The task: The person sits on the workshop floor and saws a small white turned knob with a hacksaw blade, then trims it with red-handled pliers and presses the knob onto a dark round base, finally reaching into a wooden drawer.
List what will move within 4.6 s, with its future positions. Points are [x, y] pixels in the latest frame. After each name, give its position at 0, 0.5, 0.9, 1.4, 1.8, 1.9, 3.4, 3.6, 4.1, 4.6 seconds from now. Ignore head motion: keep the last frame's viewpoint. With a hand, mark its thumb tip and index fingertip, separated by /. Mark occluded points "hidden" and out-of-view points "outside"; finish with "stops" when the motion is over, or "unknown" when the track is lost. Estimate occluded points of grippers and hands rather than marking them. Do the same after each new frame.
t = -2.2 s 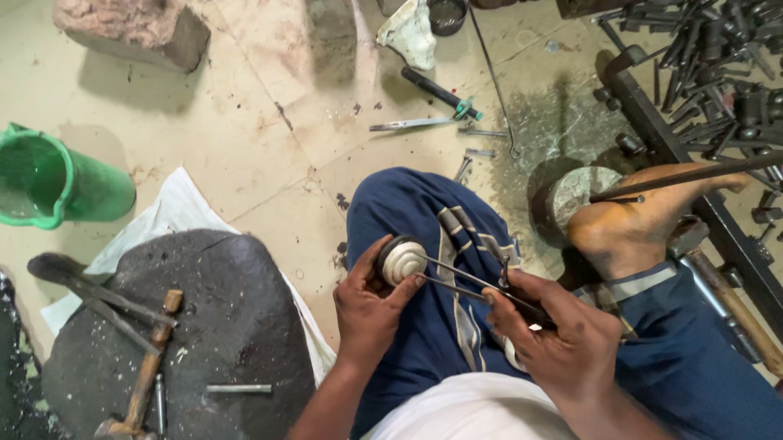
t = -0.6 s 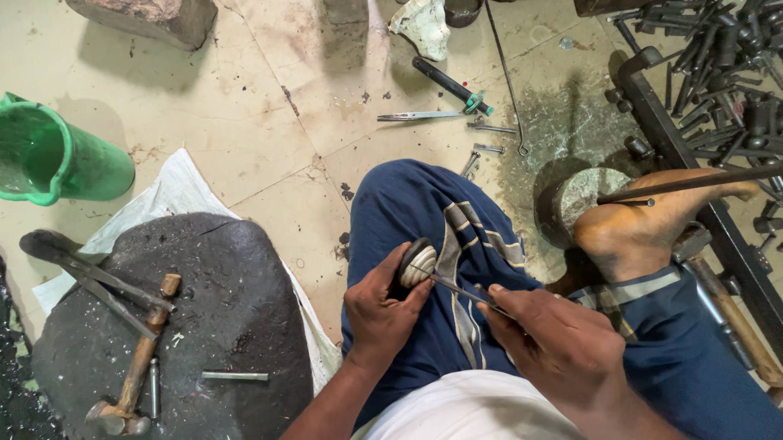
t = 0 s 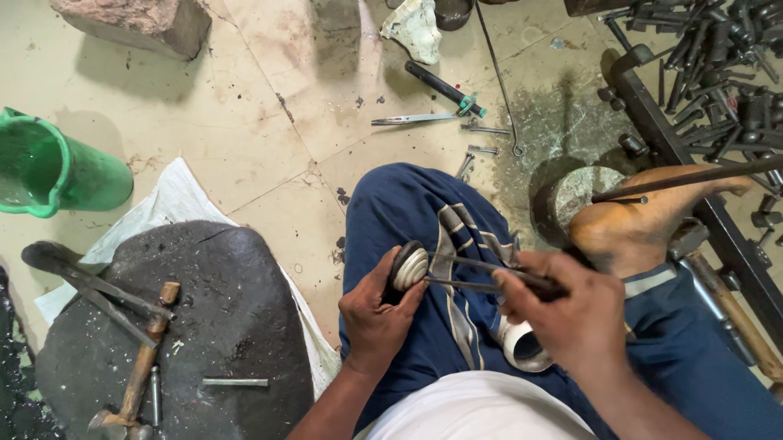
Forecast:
white ridged round knob: [414, 269] [412, 271] [409, 269] [403, 271] [414, 256] [415, 258] [434, 273] stops
dark round base: [403, 264] [402, 266] [398, 263] [392, 263] [402, 248] [405, 249] [423, 267] stops
metal spring divider: [502, 279] [502, 275] [468, 302] [497, 283] [530, 286] [522, 292] [493, 315] [522, 285] [510, 302] [521, 283]
left hand: [424, 280]/[398, 246] [424, 281]/[398, 249] [419, 281]/[393, 247] [416, 284]/[389, 242] [432, 267]/[392, 218] [435, 269]/[411, 229] [451, 280]/[427, 247] stops
right hand: [505, 282]/[517, 264] [504, 265]/[512, 259] [466, 312]/[477, 294] [506, 279]/[508, 272] [548, 297]/[559, 269] [538, 305]/[548, 278] [498, 329]/[510, 309] [536, 286]/[546, 268] [518, 308]/[532, 279] [536, 287]/[545, 272]

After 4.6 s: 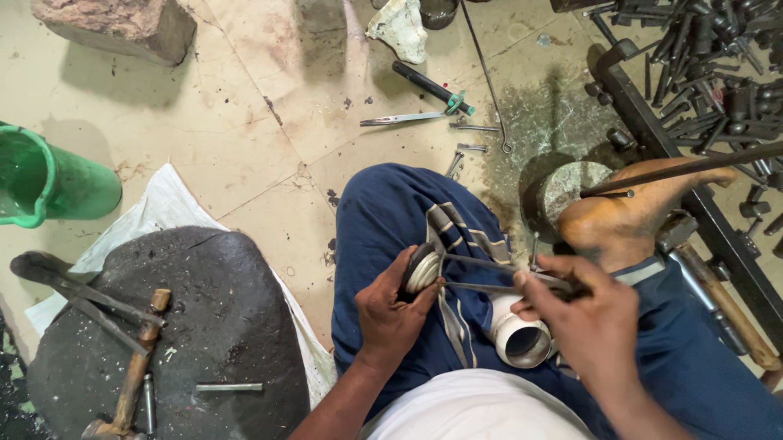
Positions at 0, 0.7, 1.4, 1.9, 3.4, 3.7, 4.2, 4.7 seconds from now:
white ridged round knob: [425, 273] [414, 261] [421, 267] [424, 270] [435, 285] [434, 290] [404, 255] [420, 263]
dark round base: [415, 266] [406, 250] [410, 259] [413, 261] [425, 279] [426, 284] [394, 248] [409, 255]
metal spring divider: [514, 280] [537, 285] [511, 308] [512, 311] [489, 335] [519, 295] [536, 289] [514, 302]
left hand: [439, 280]/[414, 247] [440, 271]/[401, 232] [438, 284]/[417, 238] [441, 286]/[423, 244] [452, 290]/[431, 257] [452, 293]/[434, 260] [421, 258]/[392, 234] [433, 279]/[418, 243]
right hand: [529, 283]/[537, 268] [555, 289]/[570, 269] [521, 320]/[539, 292] [524, 323]/[542, 294] [504, 352]/[508, 326] [530, 288]/[528, 282] [557, 295]/[566, 272] [525, 314]/[536, 286]

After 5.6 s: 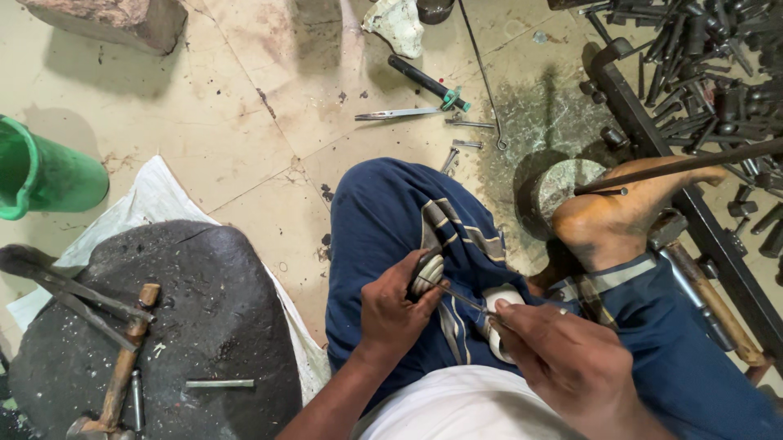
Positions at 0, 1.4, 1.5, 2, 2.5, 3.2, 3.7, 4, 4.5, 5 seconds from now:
white ridged round knob: [428, 275] [422, 277] [421, 277] [412, 272] [453, 300] [488, 324] [457, 279] [452, 273] stops
dark round base: [418, 269] [413, 271] [412, 271] [402, 261] [458, 291] [490, 312] [450, 265] [445, 261] stops
metal spring divider: [489, 314] [484, 303] [476, 316] [507, 284] [559, 253] [502, 276] [575, 282] [537, 314] [540, 324] [543, 328]
left hand: [446, 279]/[425, 250] [439, 284]/[420, 253] [437, 283]/[419, 254] [430, 282]/[411, 248] [458, 317]/[455, 282] [495, 340]/[502, 308] [468, 286]/[448, 259] [452, 279]/[461, 247] [458, 284]/[457, 255] [464, 288]/[460, 262]
right hand: [501, 332]/[506, 303] [504, 316]/[511, 287] [494, 337]/[497, 310] [530, 287]/[530, 276] [579, 305]/[567, 280] [514, 316]/[508, 304] [594, 307]/[640, 258] [556, 333]/[568, 306] [558, 341]/[571, 312] [563, 345]/[576, 315]

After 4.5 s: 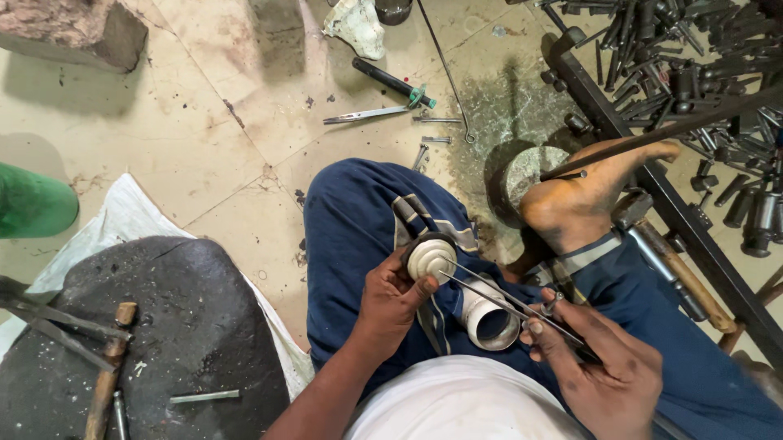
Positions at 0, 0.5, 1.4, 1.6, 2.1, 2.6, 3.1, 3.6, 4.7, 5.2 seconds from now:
white ridged round knob: [432, 263] [434, 265] [438, 281] [436, 284] [431, 282] [423, 281] [400, 271] [428, 280] [438, 267] [434, 273]
dark round base: [425, 251] [426, 253] [430, 273] [428, 276] [423, 276] [415, 274] [395, 259] [427, 265] [428, 257] [422, 266]
metal spring divider: [520, 309] [523, 312] [513, 310] [527, 295] [523, 298] [510, 308] [498, 306] [551, 301] [537, 318] [519, 320]
left hand: [440, 278]/[437, 249] [445, 281]/[440, 256] [452, 289]/[437, 257] [452, 293]/[435, 259] [446, 290]/[429, 255] [440, 289]/[422, 255] [420, 283]/[401, 254] [434, 301]/[415, 265] [450, 288]/[440, 250] [448, 289]/[430, 254]
right hand: [539, 324]/[548, 295] [544, 328]/[554, 297] [526, 320]/[533, 289] [540, 294]/[543, 271] [532, 303]/[535, 279] [526, 317]/[530, 285] [523, 310]/[512, 298] [574, 309]/[577, 286] [562, 331]/[572, 306] [542, 341]/[544, 312]

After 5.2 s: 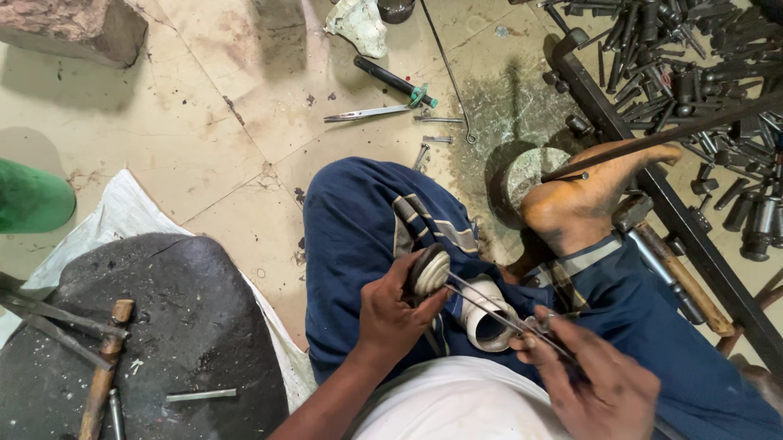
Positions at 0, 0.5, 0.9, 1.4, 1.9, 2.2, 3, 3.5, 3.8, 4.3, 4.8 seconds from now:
white ridged round knob: [433, 274] [431, 280] [427, 280] [425, 284] [366, 262] [456, 295] [497, 370] [490, 379] [500, 365] [489, 380] [495, 387]
dark round base: [422, 266] [422, 272] [418, 273] [419, 276] [359, 247] [443, 284] [493, 364] [489, 370] [499, 357] [488, 371] [491, 375]
metal spring divider: [519, 321] [491, 324] [511, 307] [499, 303] [423, 301] [413, 273] stops
left hand: [447, 289]/[430, 254] [444, 287]/[426, 257] [441, 288]/[421, 258] [438, 291]/[423, 262] [341, 258]/[354, 246] [451, 305]/[444, 250] [491, 406]/[499, 326] [480, 409]/[499, 334] [498, 395]/[509, 317] [484, 404]/[482, 343] [476, 389]/[484, 340]
right hand: [541, 343]/[544, 314] [509, 345]/[514, 314] [527, 314]/[532, 288] [519, 303]/[512, 294] [446, 352]/[437, 295] [461, 347]/[475, 273] [485, 409]/[500, 342] [478, 416]/[496, 351] [478, 405]/[499, 338] [481, 411]/[494, 355] [475, 418]/[492, 360]

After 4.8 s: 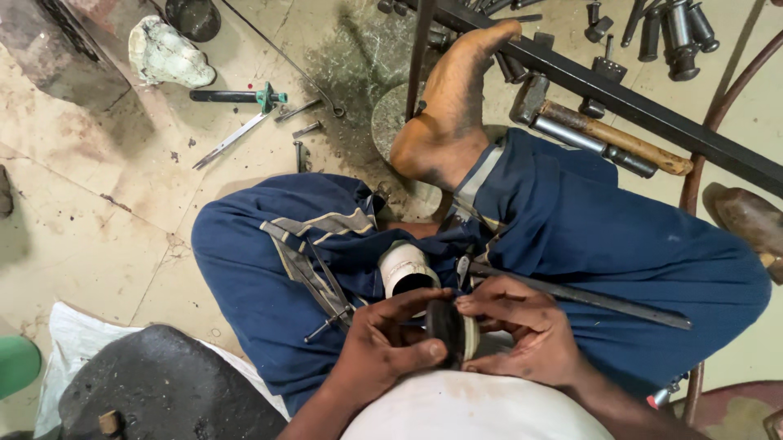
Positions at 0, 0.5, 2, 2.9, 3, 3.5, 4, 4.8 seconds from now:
white ridged round knob: [470, 335] [488, 283] hidden [429, 244] [428, 237] [447, 209] [459, 211] [463, 222]
dark round base: [445, 332] [313, 330] hidden [300, 322] stops
red-handled pliers: hidden hidden outside [583, 337] [579, 327] [566, 287] [501, 279] [503, 290]
left hand: [444, 348]/[446, 294] [298, 339]/[310, 287] [389, 239]/[403, 214] [397, 218]/[431, 194] [397, 213]/[428, 188] [411, 184]/[450, 170] [428, 184]/[460, 180] [434, 195]/[466, 185]
right hand: [466, 369]/[458, 311] [498, 314]/[497, 244] [550, 290]/[591, 240] [570, 343]/[594, 338] [573, 319]/[597, 315] [546, 278]/[530, 254] [497, 328]/[487, 282] [501, 342]/[487, 286]

